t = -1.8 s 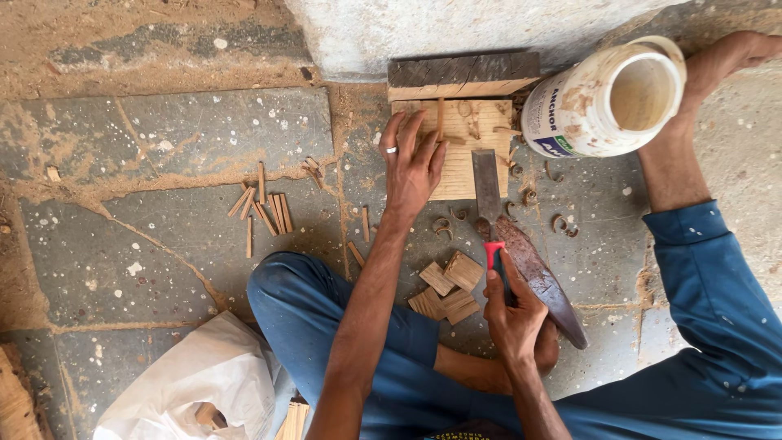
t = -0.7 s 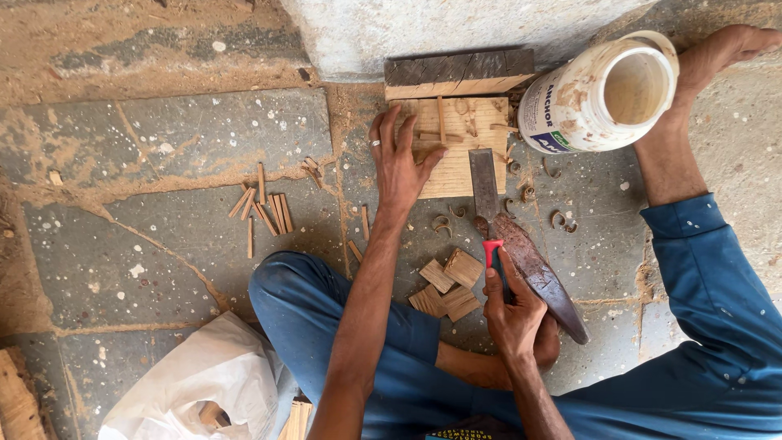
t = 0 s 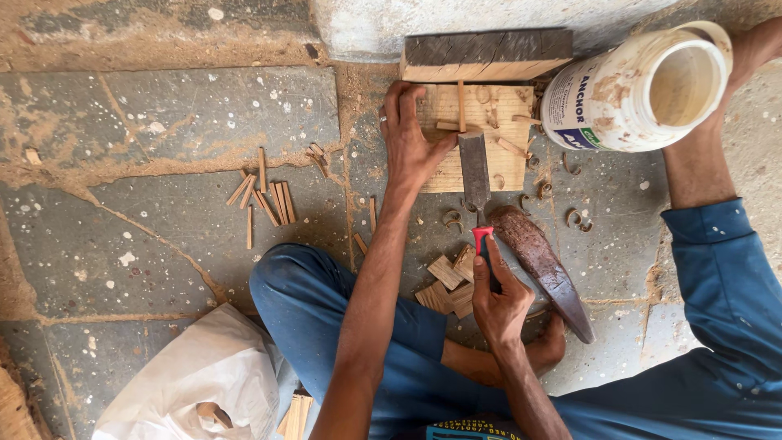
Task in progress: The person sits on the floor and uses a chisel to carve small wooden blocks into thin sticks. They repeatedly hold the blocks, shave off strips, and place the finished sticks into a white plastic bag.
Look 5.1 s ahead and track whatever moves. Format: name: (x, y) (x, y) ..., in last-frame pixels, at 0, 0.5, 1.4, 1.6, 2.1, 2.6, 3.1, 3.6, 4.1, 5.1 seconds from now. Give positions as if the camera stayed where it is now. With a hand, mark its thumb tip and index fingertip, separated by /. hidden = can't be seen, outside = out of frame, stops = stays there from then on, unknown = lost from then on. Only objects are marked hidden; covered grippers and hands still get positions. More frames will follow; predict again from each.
red-handled chisel: (480, 216) (477, 215) (472, 214) (470, 195) (472, 203) (466, 168) (538, 233) (543, 267) (532, 265) (540, 250)
left hand: (456, 139)/(419, 90) (459, 138)/(423, 89) (460, 137)/(423, 90) (465, 134)/(423, 89) (461, 137)/(424, 93) (460, 135)/(423, 90) (466, 142)/(418, 89) (447, 130)/(441, 123) (444, 133)/(435, 126) (450, 139)/(431, 113)
right hand: (481, 258)/(492, 238) (473, 256)/(488, 235) (469, 246)/(484, 224) (468, 225)/(480, 207) (467, 242)/(479, 220) (461, 207)/(474, 184) (539, 275)/(549, 248) (542, 311)/(550, 287) (533, 308)/(543, 284) (539, 294)/(549, 272)

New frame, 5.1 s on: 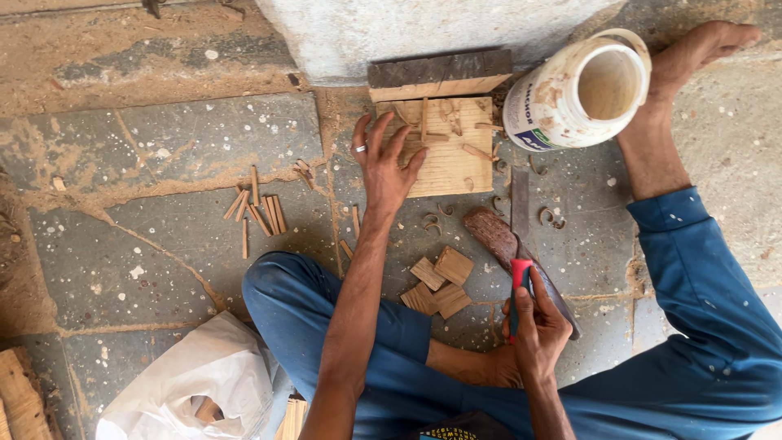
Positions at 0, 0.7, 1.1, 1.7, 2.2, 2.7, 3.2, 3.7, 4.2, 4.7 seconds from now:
red-handled chisel: (520, 251) (510, 250) (462, 220) (447, 208) (472, 221) (464, 230) (454, 183) (463, 222) (480, 191) (563, 283)
left hand: (429, 151)/(409, 129) (436, 148)/(420, 131) (429, 149)/(404, 127) (433, 154)/(390, 127) (449, 155)/(390, 127) (445, 159)/(386, 127) (440, 157)/(382, 125) (445, 156)/(387, 128) (448, 155)/(387, 121) (422, 101)/(418, 99)
right hand: (521, 293)/(531, 271) (512, 292)/(522, 270) (466, 262)/(477, 238) (442, 243)/(454, 221) (473, 263)/(482, 243) (465, 270)/(476, 249) (453, 221)/(465, 201) (463, 261)/(474, 240) (483, 227)/(492, 203) (563, 326)/(574, 301)

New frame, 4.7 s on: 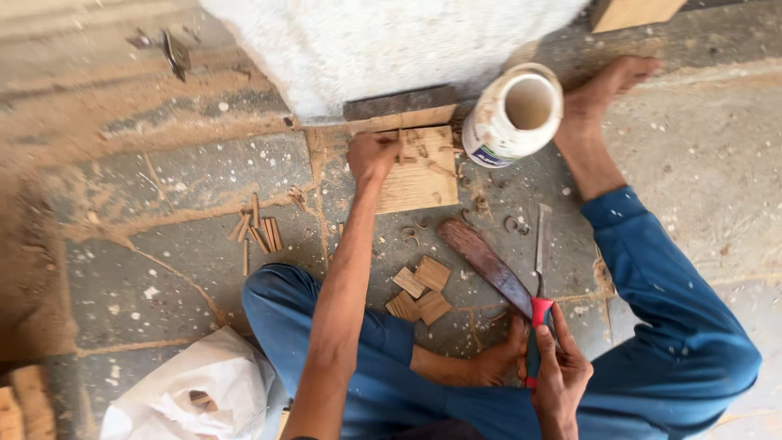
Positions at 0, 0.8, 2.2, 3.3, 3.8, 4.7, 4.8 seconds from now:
red-handled chisel: (540, 291) (549, 309) (548, 308) (573, 318) (585, 318) (608, 323) (603, 324)
thin wooden stick: (400, 143) (305, 227) (282, 244) stops
left hand: (401, 140)/(398, 139) (316, 211)/(311, 210) (437, 166)/(396, 126) (411, 206)/(364, 156) (405, 204)/(358, 158) (415, 280)/(396, 269) (411, 275)/(402, 274)
right hand: (543, 331)/(553, 308) (553, 345)/(559, 317) (553, 345)/(555, 318) (574, 354)/(579, 330) (589, 356)/(595, 330) (585, 391)/(627, 342) (581, 393)/(621, 348)

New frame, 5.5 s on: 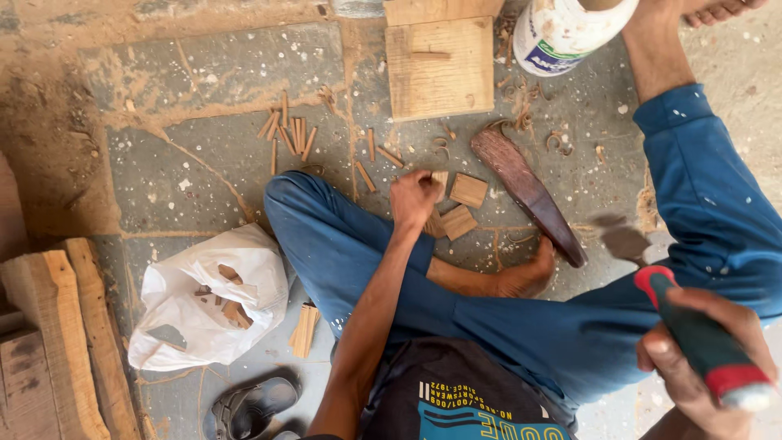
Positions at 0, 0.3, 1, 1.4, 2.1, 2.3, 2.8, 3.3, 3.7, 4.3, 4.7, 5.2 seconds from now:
red-handled chisel: (654, 279) (613, 244) (525, 207) (474, 187) (466, 188) (466, 190) (462, 189) (450, 192) (462, 201) (471, 197) (470, 191) (470, 179)
small wooden block: (437, 185) (426, 190) (438, 205) (443, 202) (443, 202) (444, 202) (445, 200) (443, 200) (439, 201) (440, 202) (438, 197) (424, 179)
left hand: (436, 182)/(431, 171) (429, 199)/(421, 197) (448, 216)/(441, 188) (453, 217)/(451, 187) (454, 213)/(452, 184) (455, 213)/(453, 184) (456, 213)/(453, 184) (453, 212)/(452, 185) (451, 216)/(447, 192) (458, 238)/(452, 214) (445, 217)/(439, 189) (430, 196)/(427, 168)
right hand: (655, 335)/(685, 303) (602, 281)/(652, 257) (577, 198)/(582, 197) (520, 178)/(519, 174) (507, 185)/(509, 174) (506, 188)/(510, 179) (496, 189)/(501, 179) (469, 186)/(478, 184) (451, 194)/(480, 178) (453, 193)/(462, 189) (452, 182)/(461, 172) (498, 164)/(509, 168)

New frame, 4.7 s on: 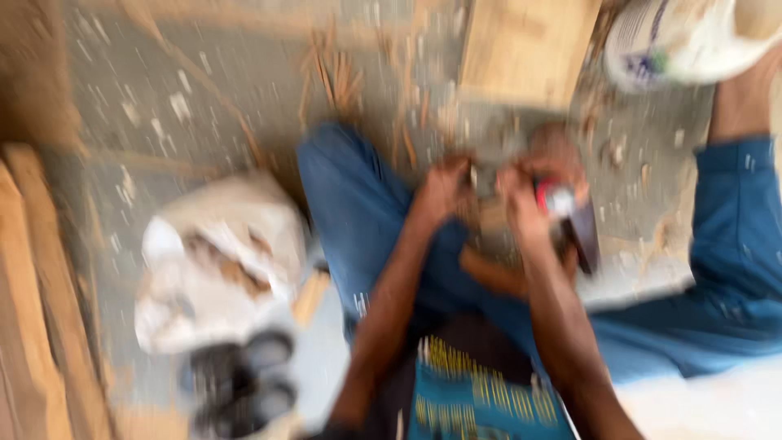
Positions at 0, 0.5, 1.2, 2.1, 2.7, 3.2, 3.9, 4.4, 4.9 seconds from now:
red-handled chisel: (525, 189) (538, 181) (574, 216) (539, 201) (537, 199) (539, 200) (539, 213) (548, 225) (533, 213)
small wooden block: (470, 178) (465, 158) (456, 177) (472, 181) (473, 180) (473, 180) (478, 184) (480, 189) (480, 190)
left hand: (465, 196)/(467, 167) (458, 173)/(465, 144) (464, 186)/(464, 161) (478, 191)/(480, 165) (479, 190)/(481, 167) (477, 190)/(481, 166) (479, 190)/(483, 171) (483, 196)/(483, 179) (477, 191)/(483, 166)
right hand: (509, 176)/(520, 168) (575, 176)/(580, 180) (633, 206)/(634, 220) (569, 189)/(572, 200) (566, 188)/(570, 198) (567, 192)/(575, 202) (549, 206)/(557, 203) (535, 216)/(549, 217) (524, 195)/(538, 197)

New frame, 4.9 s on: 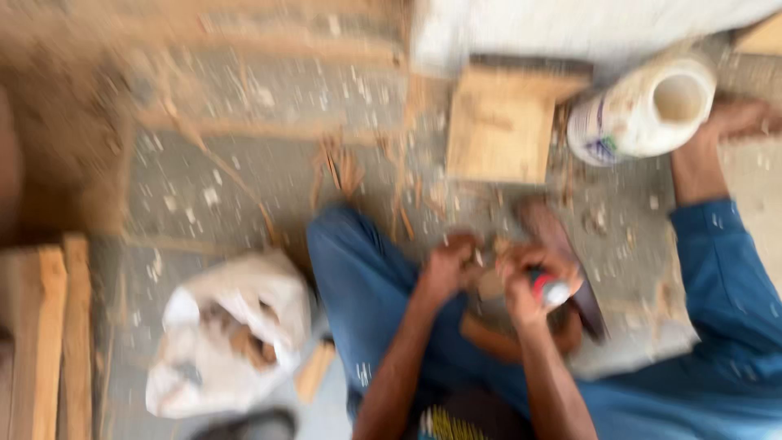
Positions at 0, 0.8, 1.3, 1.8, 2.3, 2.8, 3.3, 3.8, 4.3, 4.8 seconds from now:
red-handled chisel: (523, 274) (596, 303) (532, 273) (520, 267) (534, 284) (506, 254) (599, 290) (613, 304) (608, 304) (552, 284)
small wooden block: (477, 258) (465, 254) (466, 258) (470, 257) (475, 257) (471, 254) (436, 240) (417, 237) (454, 248) (475, 259)
left hand: (474, 259)/(477, 236) (473, 260)/(469, 241) (477, 264)/(473, 249) (479, 263)/(474, 248) (483, 266)/(475, 261) (478, 259)/(476, 242) (435, 238)/(408, 206) (418, 235)/(387, 206) (458, 248)/(449, 232) (484, 268)/(476, 230)
right hand: (512, 258)/(526, 259) (658, 310)/(667, 316) (558, 266)/(566, 271) (530, 253)/(537, 260) (523, 267)/(535, 266) (505, 257)/(498, 248) (650, 284)/(657, 291) (677, 296)/(683, 308) (670, 299)/(680, 309) (580, 284)/(593, 290)

